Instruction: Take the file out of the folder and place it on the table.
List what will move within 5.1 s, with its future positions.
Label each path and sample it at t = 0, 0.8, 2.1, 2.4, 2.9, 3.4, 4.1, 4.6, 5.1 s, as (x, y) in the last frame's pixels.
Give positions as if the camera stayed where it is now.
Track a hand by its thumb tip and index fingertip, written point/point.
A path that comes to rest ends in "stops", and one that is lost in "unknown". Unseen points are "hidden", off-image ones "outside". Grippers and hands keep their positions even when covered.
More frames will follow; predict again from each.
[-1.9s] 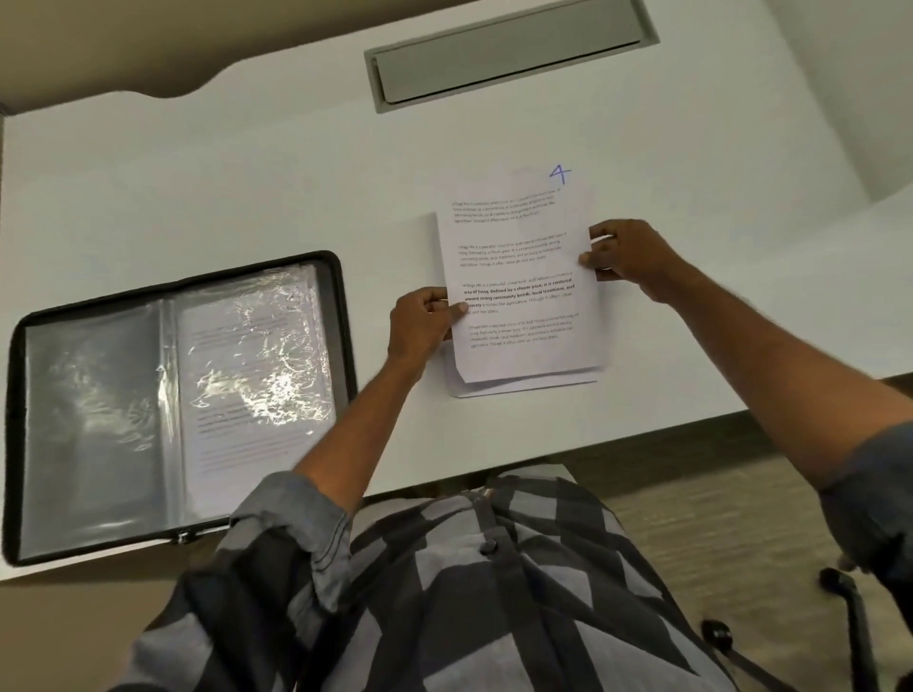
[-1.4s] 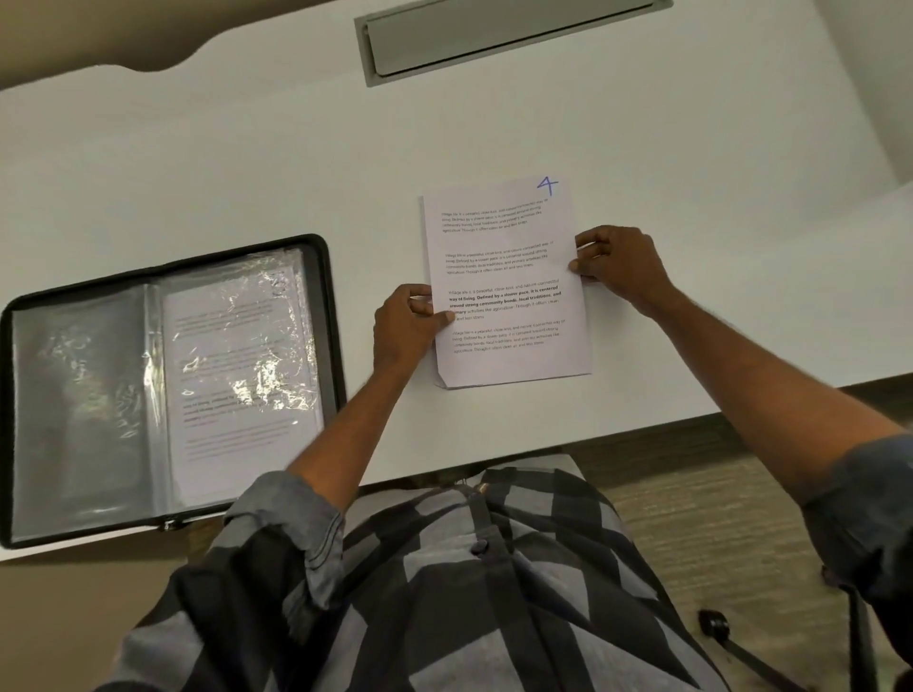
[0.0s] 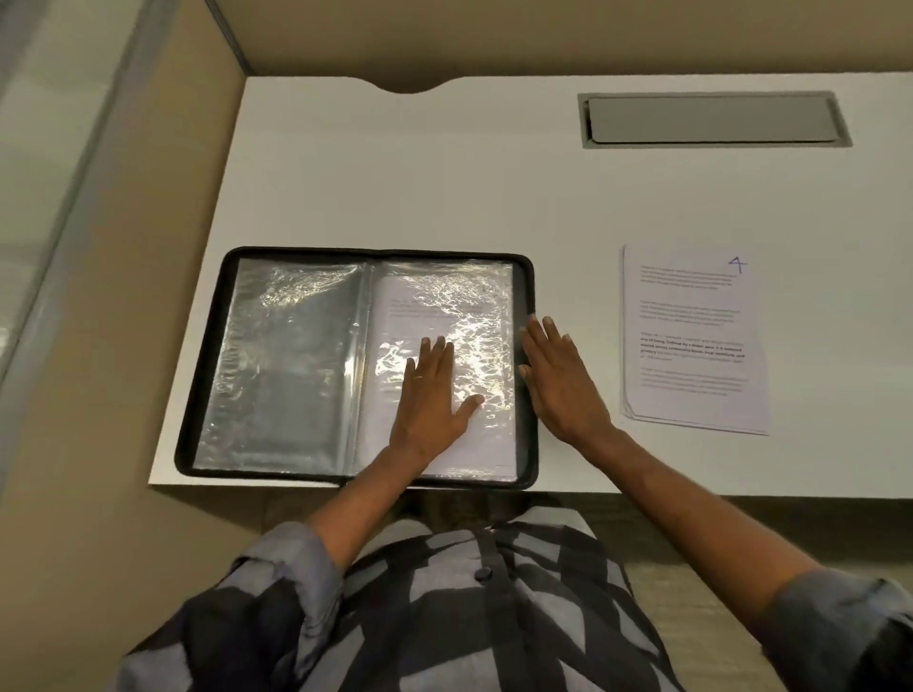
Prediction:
printed sheet marked 5: (439, 335) (439, 335) (439, 335) (439, 335) (439, 335) (439, 335) (439, 335) (438, 360) (442, 349)
clear plastic sleeve: (439, 368) (419, 364) (266, 364) (275, 361) (298, 348) stops
left hand: (482, 392)/(446, 341) (399, 399)/(404, 358) (229, 411)/(214, 369) (265, 412)/(251, 371) (366, 342)/(352, 297) (419, 300)/(418, 270) (425, 295)/(421, 278) (441, 253)/(420, 276) (435, 256)/(432, 246)
right hand: (527, 367)/(530, 329) (466, 391)/(483, 351) (284, 411)/(291, 360) (301, 397)/(306, 347) (412, 312)/(430, 271) (480, 301)/(487, 279) (462, 245)/(440, 239) (451, 284)/(452, 270) (456, 261)/(454, 257)

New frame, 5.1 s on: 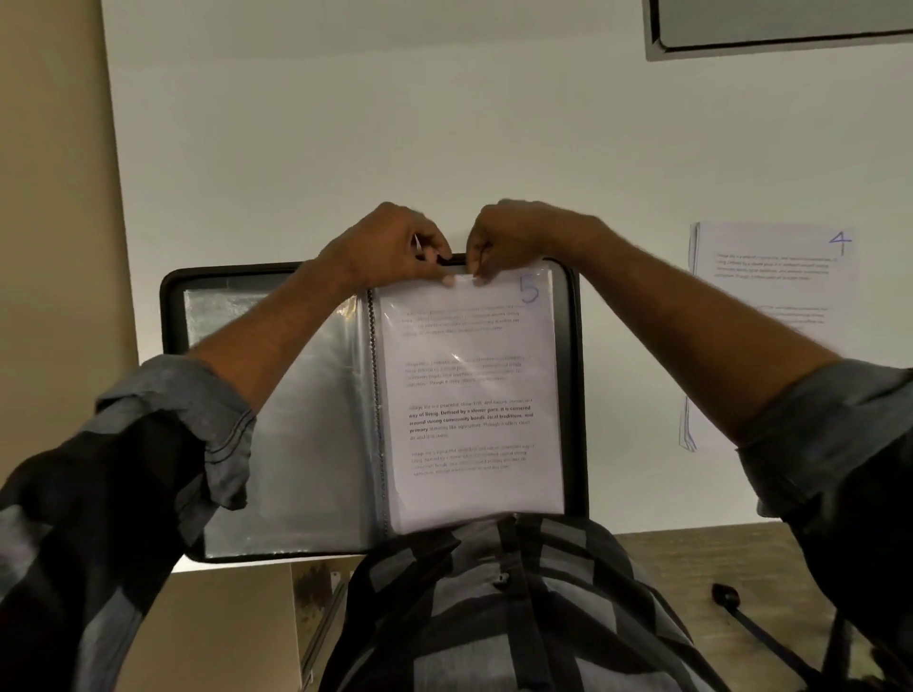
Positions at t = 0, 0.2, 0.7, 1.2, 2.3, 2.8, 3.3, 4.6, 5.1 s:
printed sheet marked 5: (471, 397) (470, 331) (455, 215) (463, 123) (695, 317) (766, 338) (746, 337) (767, 320) (767, 320)
left hand: (452, 280)/(443, 258) (444, 238)/(425, 193) (395, 186)/(382, 171) (401, 171)/(400, 170) (608, 353)/(612, 341) (711, 378)/(726, 361) (708, 374)/(701, 347) (542, 474)/(503, 405) (486, 521)/(463, 443)
right hand: (478, 275)/(474, 266) (473, 208)/(471, 200) (508, 158)/(545, 117) (530, 120)/(534, 107) (786, 365)/(793, 332) (862, 367)/(862, 341) (851, 353)/(856, 331) (599, 444)/(619, 393) (504, 496)/(528, 448)

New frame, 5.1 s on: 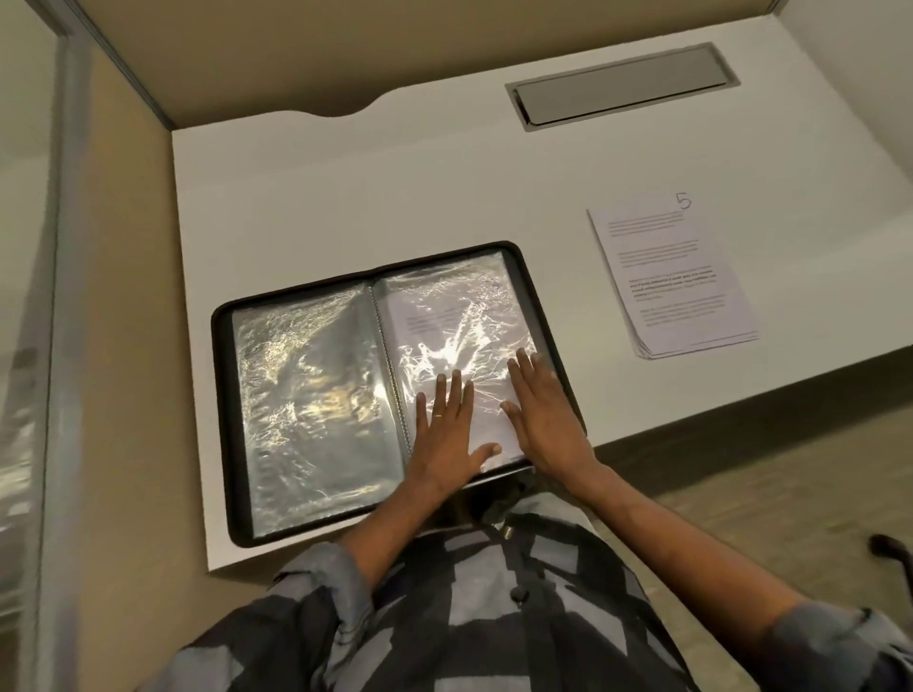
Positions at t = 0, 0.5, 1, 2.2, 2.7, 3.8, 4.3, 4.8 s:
printed sheet marked 3: (462, 362) (462, 362) (462, 362) (462, 362) (462, 362) (462, 362) (470, 364) (429, 261)
clear plastic sleeve: (459, 365) (460, 365) (351, 360) (314, 401) (335, 376) stops
left hand: (501, 440)/(467, 378) (429, 414)/(433, 381) (278, 430)/(276, 392) (340, 434)/(317, 399) (438, 342)/(422, 303) (453, 304)/(436, 278) (429, 290)/(439, 287) (389, 196)/(389, 198)
right hand: (508, 403)/(516, 361) (526, 396)/(531, 348) (368, 411)/(375, 359) (360, 403)/(355, 356) (469, 346)/(474, 302) (462, 259)/(452, 266) (462, 284)/(456, 270) (451, 220)/(455, 211)

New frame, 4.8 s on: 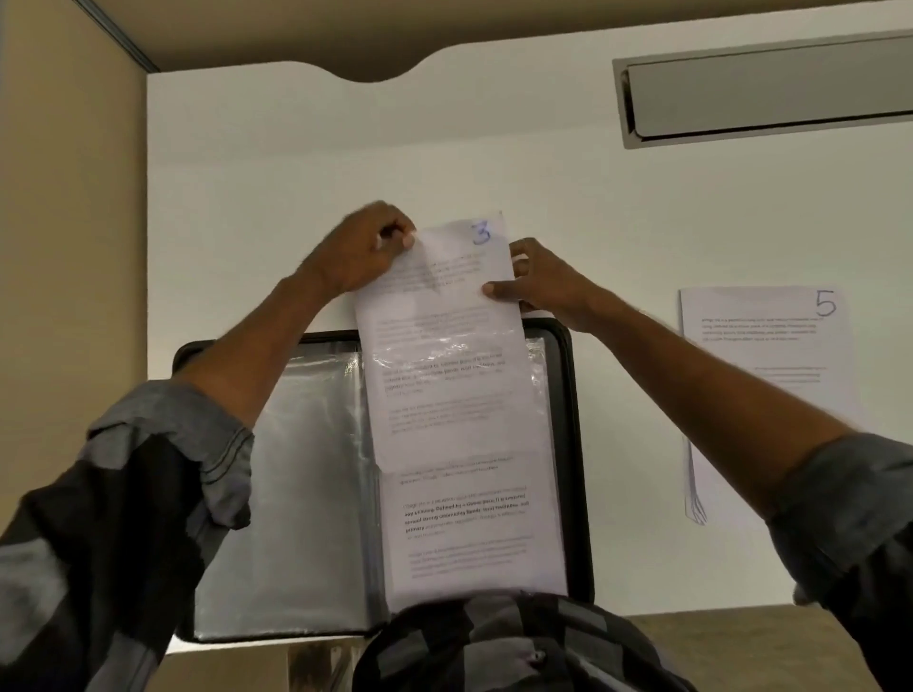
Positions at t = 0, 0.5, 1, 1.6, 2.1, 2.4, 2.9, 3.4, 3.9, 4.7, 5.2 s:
printed sheet marked 3: (445, 342) (441, 251) (477, 166) (641, 377) (769, 432) (771, 403) (743, 400) (764, 380) stops
clear plastic sleeve: (462, 471) (462, 471) (462, 471) (462, 471) (462, 471) (462, 471) (462, 471) (462, 471) (462, 471) (444, 516) (261, 550)
left hand: (407, 240)/(407, 239) (392, 273)/(377, 255) (395, 241)/(393, 225) (533, 431)/(534, 411) (705, 490)/(692, 470) (731, 459)/(710, 442) (725, 449)/(698, 433) (632, 476)/(634, 449) (573, 558)/(520, 473) (434, 569)/(433, 516) (124, 659)/(161, 570)
right hand: (485, 292)/(496, 268) (504, 218)/(513, 204) (594, 169)/(599, 136) (749, 425)/(763, 397) (900, 455)/(900, 428) (883, 419)/(895, 401) (862, 407)/(875, 372) (719, 449)/(735, 399) (602, 490)/(610, 437) (497, 535)/(517, 480) (443, 526)/(463, 458)

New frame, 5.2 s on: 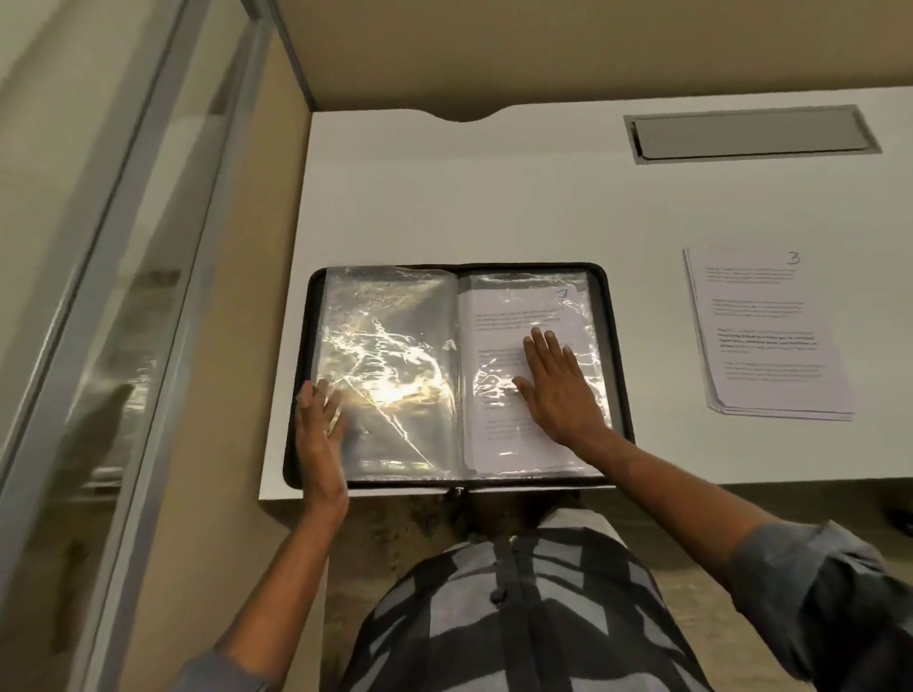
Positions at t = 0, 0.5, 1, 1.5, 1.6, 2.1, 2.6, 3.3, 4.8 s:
printed sheet marked 7: (519, 377) (519, 377) (519, 377) (519, 377) (519, 377) (519, 377) (531, 360) (523, 234) (756, 283)
left hand: (315, 391)/(314, 381) (428, 406)/(394, 361) (518, 328)/(502, 290) (518, 317)/(503, 307) (519, 316)/(502, 306) (520, 279)/(515, 280) (523, 274)/(524, 273) (491, 205)/(459, 202) (677, 276)/(682, 267)
right hand: (520, 377)/(532, 338) (532, 386)/(544, 348) (553, 401)/(563, 357) (554, 297)/(549, 266) (551, 277)/(532, 254) (537, 270)/(531, 270) (538, 256)/(553, 266) (562, 189)/(567, 194) (830, 282)/(832, 269)

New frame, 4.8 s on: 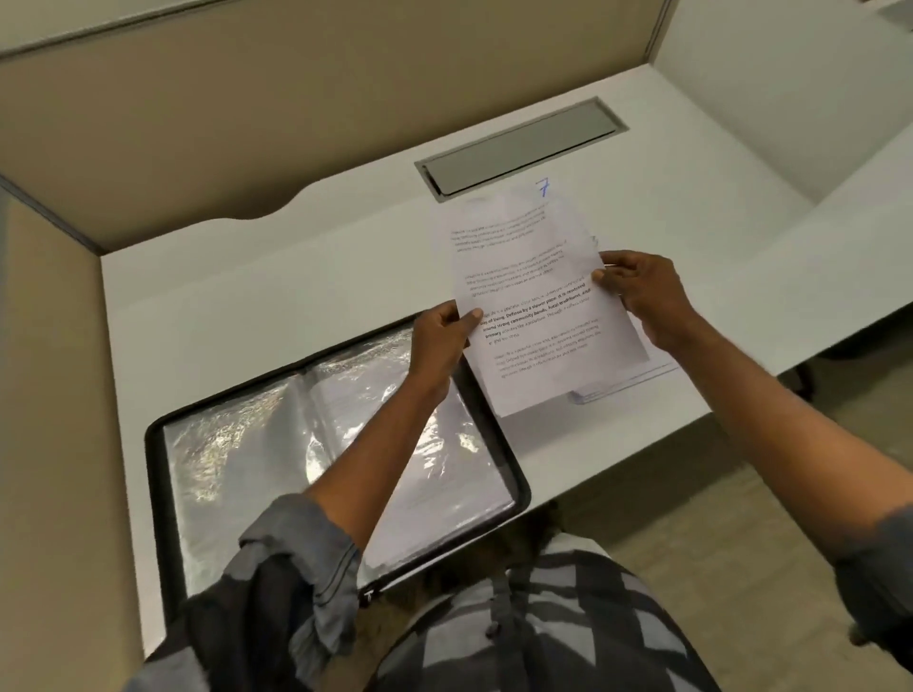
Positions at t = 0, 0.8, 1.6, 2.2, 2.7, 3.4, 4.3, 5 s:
printed sheet marked 7: (539, 300) (601, 312) (589, 314) stops
clear plastic sleeve: (422, 454) (422, 454) (422, 454) (422, 454) (404, 437) (348, 467) (386, 442) (278, 497)
left hand: (476, 315)/(478, 305) (561, 328)/(543, 322) (541, 344)/(523, 330) (475, 426)/(437, 403) (425, 454)/(414, 426) (269, 494)/(258, 444) (425, 467)/(419, 442) (230, 533)/(223, 504)
right hand: (595, 277)/(592, 265) (648, 294)/(645, 285) (616, 311)/(618, 282) (526, 375)/(519, 336) (475, 429)/(464, 392) (301, 527)/(299, 467) (441, 480)/(442, 449) (427, 483)/(419, 445)

